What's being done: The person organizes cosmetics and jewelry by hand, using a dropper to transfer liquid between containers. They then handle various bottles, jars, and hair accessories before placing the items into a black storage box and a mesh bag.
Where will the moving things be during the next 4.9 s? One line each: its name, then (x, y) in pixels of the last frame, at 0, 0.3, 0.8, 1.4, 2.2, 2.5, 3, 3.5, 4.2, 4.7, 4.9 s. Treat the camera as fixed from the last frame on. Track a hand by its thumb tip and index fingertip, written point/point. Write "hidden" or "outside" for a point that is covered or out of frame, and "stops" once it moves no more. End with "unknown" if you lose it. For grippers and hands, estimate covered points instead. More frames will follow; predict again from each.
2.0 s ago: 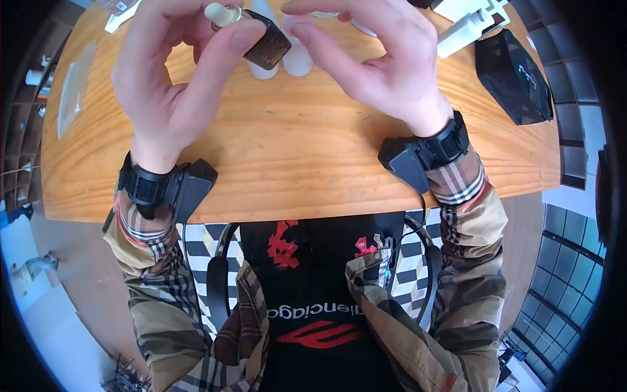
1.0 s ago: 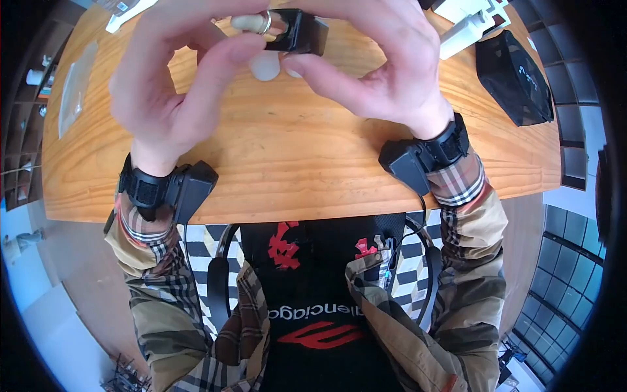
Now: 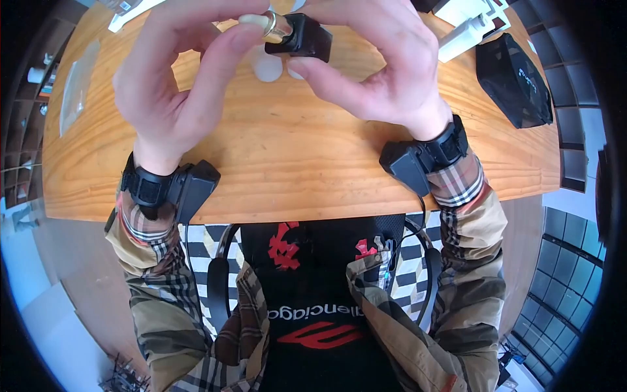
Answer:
dark brown square serum bottle: (304, 37) (304, 37) (304, 38) (304, 37) (304, 49) (303, 45) (302, 48) (303, 46) (301, 47) (300, 48) (296, 49)
gold dropper cap with white bulb: (267, 24) (268, 25) (266, 23) (266, 26) (258, 35) (256, 37) (256, 36) (257, 32) (255, 33) (251, 34) (248, 39)
left hand: (216, 33)/(217, 4) (217, 35)/(218, 5) (210, 37)/(208, 1) (215, 31)/(213, 3) (234, 52)/(225, 16) (204, 39)/(212, 11) (205, 39)/(206, 8) (207, 36)/(208, 5) (209, 38)/(210, 4) (203, 34)/(206, 18) (199, 34)/(206, 36)
right hand: (304, 55)/(305, 7) (305, 56)/(306, 7) (303, 54)/(304, 7) (302, 53)/(305, 5) (301, 68)/(295, 18) (301, 61)/(300, 10) (303, 59)/(301, 11) (301, 60)/(303, 8) (299, 61)/(299, 16) (298, 61)/(292, 16) (298, 62)/(292, 12)

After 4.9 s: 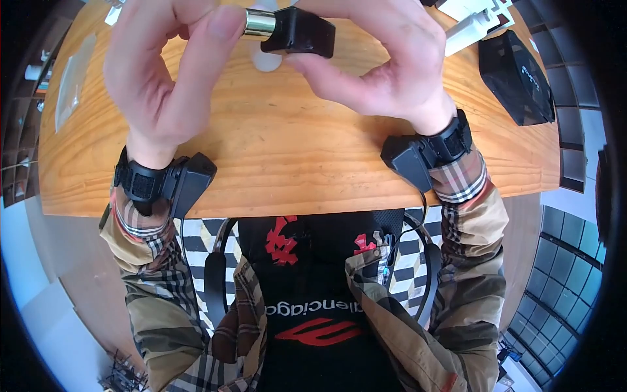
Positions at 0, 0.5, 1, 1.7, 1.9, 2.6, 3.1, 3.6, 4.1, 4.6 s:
gold dropper cap with white bulb: (251, 23) (252, 17) (219, 14) (194, 14) (194, 14) (179, 14) (186, 12) (199, 12) (254, 13) (257, 12)
left hand: (199, 17)/(207, 20) (204, 26)/(211, 1) (164, 14)/(180, 4) (127, 21)/(149, 5) (126, 24)/(148, 7) (111, 31)/(124, 6) (116, 26)/outside (137, 17)/outside (186, 17)/outside (201, 24)/outside

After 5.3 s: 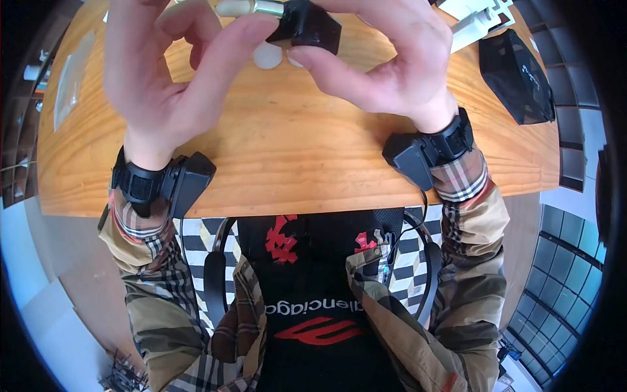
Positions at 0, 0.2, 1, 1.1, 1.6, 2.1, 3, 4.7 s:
gold dropper cap with white bulb: (255, 8) (241, 11) (252, 8) (250, 9) (253, 6) (254, 6) (257, 7) (264, 10)
left hand: (251, 32)/outside (215, 23)/outside (262, 55)/outside (229, 24)/outside (247, 16)/outside (240, 41)/outside (227, 27)/outside (243, 27)/outside

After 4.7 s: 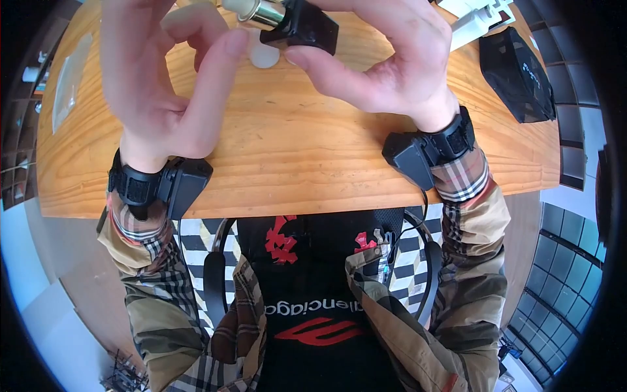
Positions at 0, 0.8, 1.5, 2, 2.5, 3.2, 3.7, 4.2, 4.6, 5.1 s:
dark brown square serum bottle: hidden (307, 28) (307, 28) (308, 28) hidden hidden (255, 21) (214, 43) (228, 27) (241, 45)
gold dropper cap with white bulb: (258, 10) (259, 10) (257, 12) (261, 13) (261, 12) (264, 14) (224, 8) (195, 6) (216, 3) (237, 19)
left hand: (237, 27)/outside (252, 17)/outside (248, 22)/outside (250, 16)/outside (261, 22)/outside (261, 16)/outside (166, 22)/outside (193, 5)/outside (223, 14)/outside (244, 26)/outside

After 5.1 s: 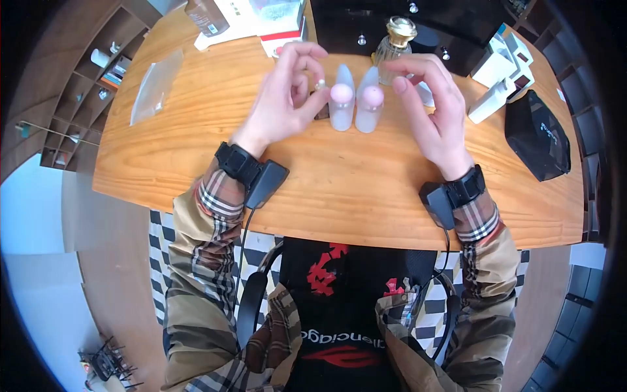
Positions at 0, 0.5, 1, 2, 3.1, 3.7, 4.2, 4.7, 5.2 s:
dark brown square serum bottle: (321, 108) (320, 109) (318, 113) (371, 91) (369, 112) (378, 123) stops
gold dropper cap with white bulb: (320, 86) (317, 93) (316, 101) (357, 80) (368, 100) (380, 108) stops
frosted bottle with pink cap: (341, 108) (341, 108) (341, 108) (341, 108) (341, 108) (341, 108) (355, 121) stops
frosted bottle with pink cap: (369, 109) (369, 109) (373, 114) (397, 105) (395, 108) (406, 117) (399, 122) stops
frosted squeeze tube: (344, 76) (344, 76) (344, 76) hidden hidden (353, 85) (354, 88) stops
frosted squeeze tube: (370, 78) (370, 78) (373, 86) (388, 85) (380, 87) (380, 87) (380, 87) (380, 87) (385, 87)
left hand: (326, 94)/(319, 56) (322, 97)/(328, 69) (322, 121)/(323, 99) (368, 100)/(368, 68) (366, 118)/(368, 92) (348, 139)/(352, 68) (348, 141)/(346, 69) (355, 147)/(355, 69) (357, 147)/(355, 72)
right hand: (398, 81)/(394, 66) (372, 112)/(375, 77) (368, 131)/(374, 77) (376, 120)/(389, 64) (376, 129)/(380, 72) (411, 140)/(412, 95) (408, 143)/(402, 118) (418, 110)/(401, 77) (402, 98)/(391, 74)

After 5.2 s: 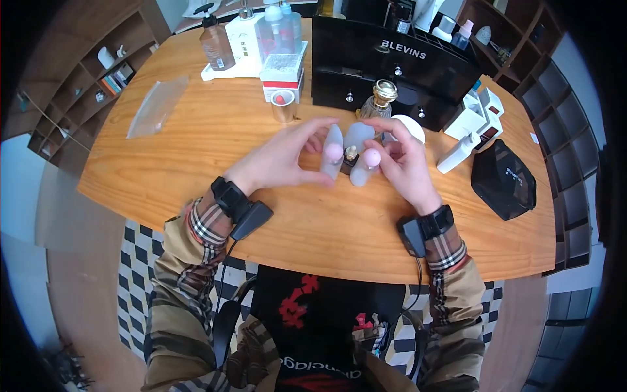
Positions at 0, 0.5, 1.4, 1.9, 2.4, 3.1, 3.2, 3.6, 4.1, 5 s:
frosted squeeze tube: (359, 135) (368, 141) stops
left hand: (327, 184)/(336, 120) (320, 146)/(333, 122) (320, 144)/(328, 124) (322, 148)/(332, 123) (314, 150)/(332, 122) (315, 151)/(333, 123) (314, 152)/(332, 124) (317, 154)/(333, 123) (317, 157)/(331, 125) (325, 184)/(334, 111)
right hand: (371, 146)/(365, 125) (378, 151)/(375, 132) (374, 170)/(372, 145) (373, 173)/(372, 149) (373, 171)/(373, 146) (375, 171)/(372, 145) (376, 171)/(372, 145) (377, 172)/(371, 145) (375, 170)/(371, 145) (364, 196)/(369, 142)

